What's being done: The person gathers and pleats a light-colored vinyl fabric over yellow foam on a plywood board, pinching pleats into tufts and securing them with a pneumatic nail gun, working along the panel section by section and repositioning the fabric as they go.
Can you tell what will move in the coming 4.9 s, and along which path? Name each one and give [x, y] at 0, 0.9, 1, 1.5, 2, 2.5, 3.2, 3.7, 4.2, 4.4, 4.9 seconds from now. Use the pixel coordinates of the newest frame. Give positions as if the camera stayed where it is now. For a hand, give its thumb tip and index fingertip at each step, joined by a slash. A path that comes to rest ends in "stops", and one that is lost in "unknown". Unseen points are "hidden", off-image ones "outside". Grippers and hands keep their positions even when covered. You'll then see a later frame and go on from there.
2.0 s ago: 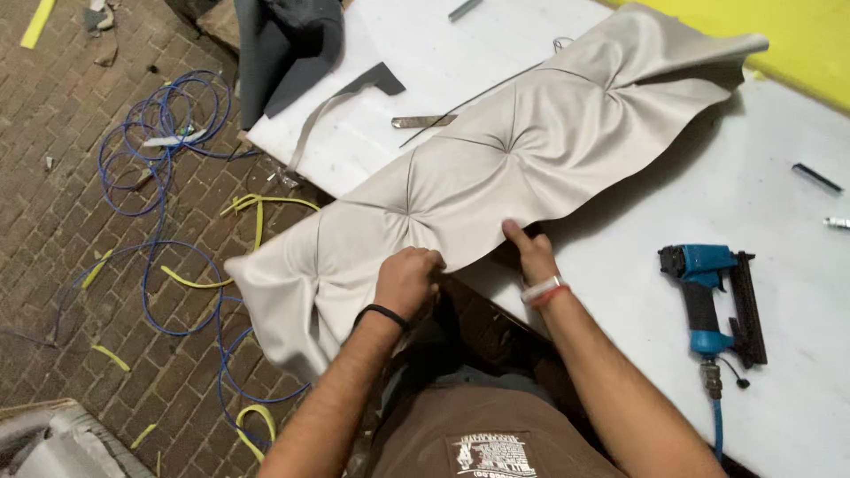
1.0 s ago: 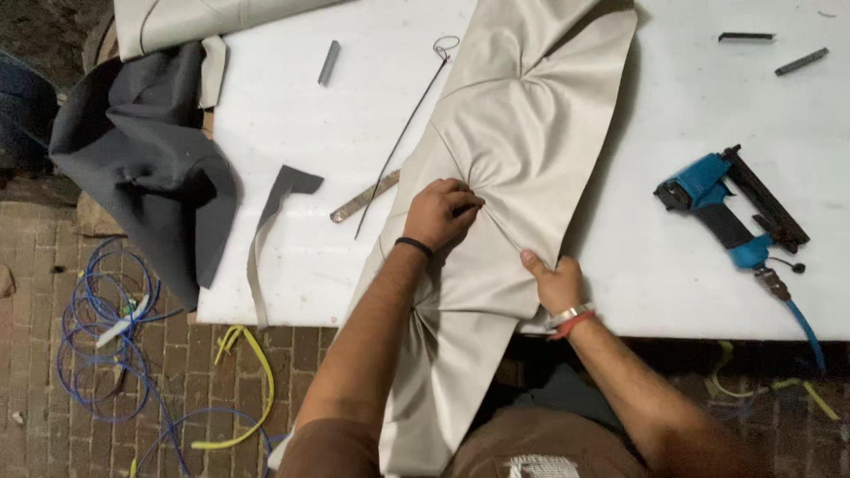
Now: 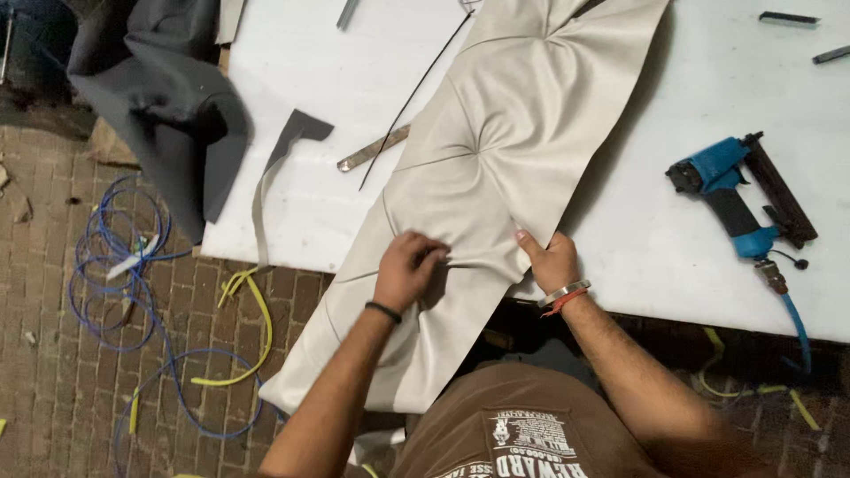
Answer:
long tufted cream vinyl panel on plywood: [465, 193] [450, 191] [453, 185] [455, 188] [464, 192] [452, 184] [439, 162] [435, 152] [368, 117] [364, 125] [384, 156]
left hand: [442, 255]/[444, 246] [440, 339]/[440, 332] [440, 326]/[443, 311] [468, 247]/[471, 227] [506, 247]/[511, 229] [501, 239]/[501, 228] [432, 299]/[426, 262] [414, 310]/[384, 258] [325, 114]/[354, 105] [323, 130]/[332, 109] [375, 152]/[339, 100]
right hand: [518, 233]/[523, 234] [499, 232]/[512, 239] [501, 234]/[516, 247] [507, 242]/[514, 229] [511, 248]/[527, 254] [507, 234]/[511, 249] [490, 219]/[506, 230] [464, 144]/[464, 157] [347, 125]/[353, 143] [346, 135]/[355, 152] [426, 165]/[434, 177]

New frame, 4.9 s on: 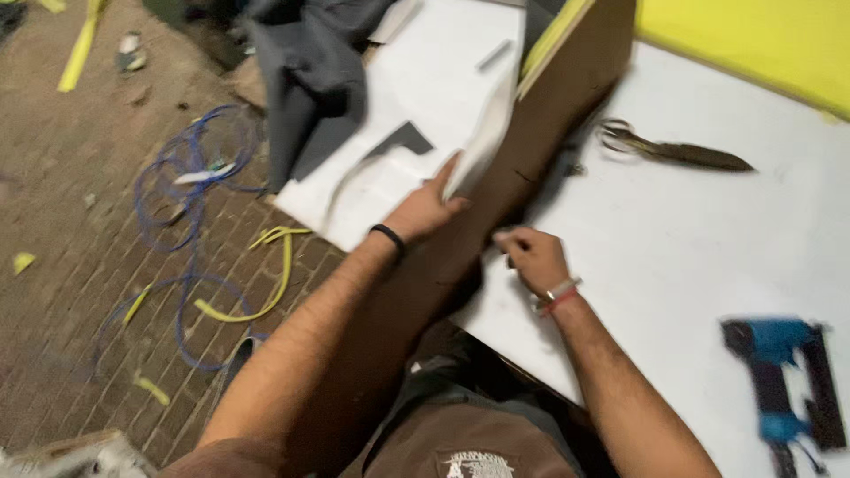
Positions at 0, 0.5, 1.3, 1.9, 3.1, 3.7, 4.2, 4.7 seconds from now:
long tufted cream vinyl panel on plywood: [471, 212] [462, 208] [459, 222] [456, 233] [494, 215] [490, 199] [490, 206] [490, 231]
blue pneumatic staple gun: [781, 372] [775, 352] [516, 224] [508, 236] [715, 309] [691, 348] stops
left hand: [466, 206]/[456, 150] [454, 206]/[446, 141] [458, 212]/[452, 144] [455, 237]/[451, 145] [497, 298]/[490, 246] [368, 350]/[304, 341] [405, 414]/[401, 371] [428, 291]/[444, 283]
right hand: [505, 236]/[506, 249] [727, 371]/[820, 357] [518, 255]/[523, 256] [511, 259]/[522, 270] [656, 323]/[694, 284] [509, 346]/[507, 326] [482, 311]/[488, 314] [483, 325]/[478, 306]

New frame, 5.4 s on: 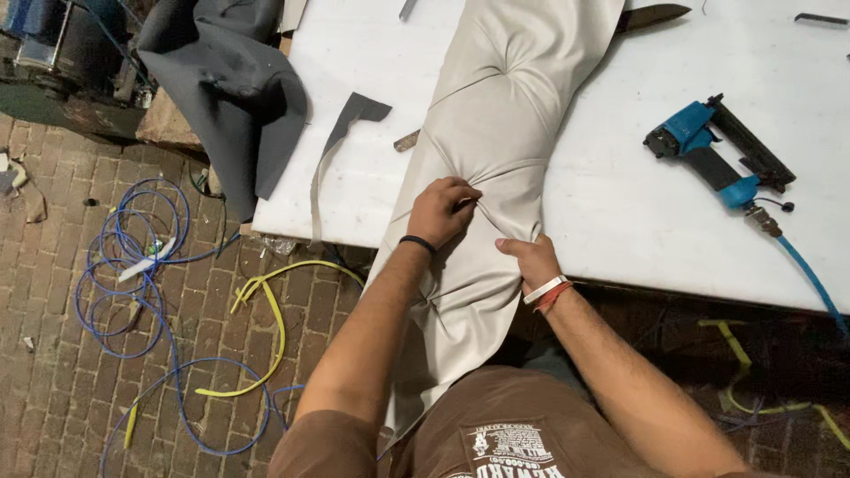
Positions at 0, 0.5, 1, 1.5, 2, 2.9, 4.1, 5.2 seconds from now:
left hand: [474, 204]/[479, 192] [473, 202]/[480, 188] [471, 199]/[475, 189] [478, 234]/[491, 211] [484, 260]/[488, 249] [463, 279]/[463, 275] [515, 273]/[519, 258] [479, 337]/[459, 301]
right hand: [499, 243]/[499, 229] [488, 229]/[470, 221] [486, 222]/[473, 214] [512, 247]/[515, 241] [524, 266]/[526, 255] [525, 257]/[526, 249] [515, 268]/[518, 276] [509, 266]/[516, 275]

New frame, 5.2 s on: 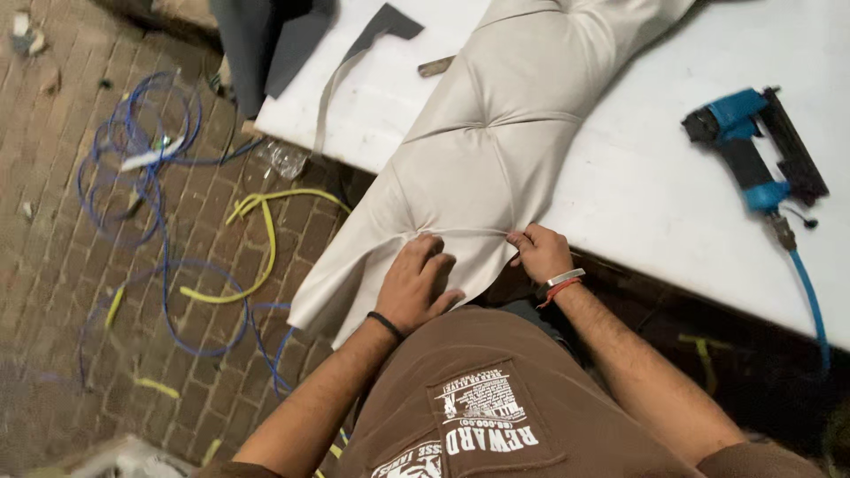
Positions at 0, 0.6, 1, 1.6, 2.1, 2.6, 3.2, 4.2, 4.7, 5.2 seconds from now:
long tufted cream vinyl panel on plywood: [511, 93] [507, 60] [483, 29] outside outside [444, 17] [438, 19] [432, 9] [438, 21] [504, 30]
blue pneumatic staple gun: [749, 146] [749, 146] [749, 146] [749, 146] [749, 146] [762, 104] [494, 98] [397, 87] [441, 100] [696, 119]
left hand: [461, 295]/[449, 255] [428, 306]/[411, 242] [387, 277]/[362, 195] [335, 89]/[355, 77] [381, 106]/[362, 54] [384, 116]/[362, 51] [384, 114]/[363, 48] [382, 120]/[366, 47] [387, 126]/[365, 53] [470, 190]/[451, 94]
right hand: [510, 235]/[515, 246] [506, 211]/[511, 220] [449, 120]/[457, 137] [353, 92]/[367, 116] [401, 134]/[404, 147] [678, 148]/[743, 95] [501, 170]/[509, 168] [451, 155]/[458, 156] [470, 155]/[479, 149] [660, 157]/[682, 119]

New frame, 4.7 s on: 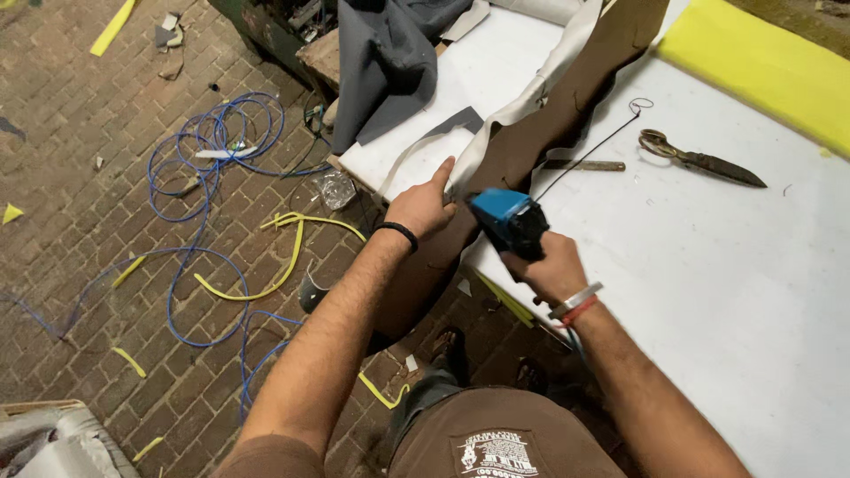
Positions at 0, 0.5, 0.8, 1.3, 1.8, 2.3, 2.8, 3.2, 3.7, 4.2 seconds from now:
long tufted cream vinyl panel on plywood: [511, 153] [560, 178] [561, 204] [536, 229] [542, 228] [552, 174] [528, 216] [530, 232] [560, 233] [551, 224]
blue pneumatic staple gun: [507, 222] [692, 287] [693, 298] [701, 306] [715, 324] [760, 287] stops
large brass-handled scissors: [699, 161] [699, 161] [699, 161] [704, 166] [710, 172] [717, 179] [826, 199] stops
left hand: [448, 213]/[449, 157] [500, 285]/[508, 209] [453, 306]/[483, 262] [501, 321]/[509, 269] [558, 300]/[590, 247] [553, 242]/[568, 180] [535, 284]/[557, 251] [589, 207]/[600, 203] [628, 208]/[643, 206] [578, 227]/[585, 220]
right hand: [508, 258]/[516, 255] [665, 308]/[690, 282] [675, 313]/[693, 289] [664, 285]/[680, 272] [614, 323]/[638, 291] [658, 193]/[668, 168] [718, 239]/[727, 222] [634, 245]/[631, 243] [629, 232]/[628, 232] [628, 242]/[634, 242]

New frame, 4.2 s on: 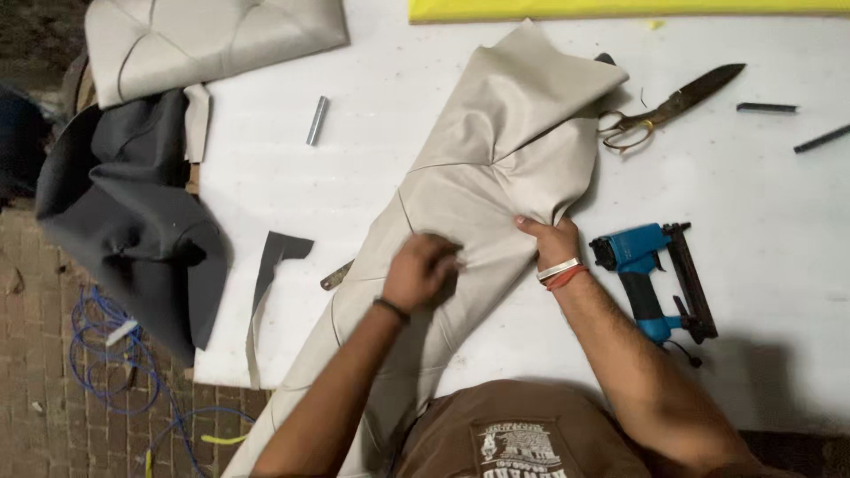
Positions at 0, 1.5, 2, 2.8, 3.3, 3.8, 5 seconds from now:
long tufted cream vinyl panel on plywood: [432, 259] [429, 267] [411, 283] [413, 279] [403, 295] [385, 278] [369, 218]
left hand: [455, 258]/[458, 244] [513, 221]/[524, 207] [501, 260]/[499, 256] [513, 250]/[528, 238] [516, 245]/[517, 230] [426, 358]/[410, 299] [370, 115]/[399, 143]
right hand: [517, 218]/[524, 205] [522, 260]/[530, 246] [527, 255]/[534, 249] [524, 251]/[524, 240] [519, 243]/[544, 246] [509, 227]/[532, 230] [394, 117]/[405, 139]

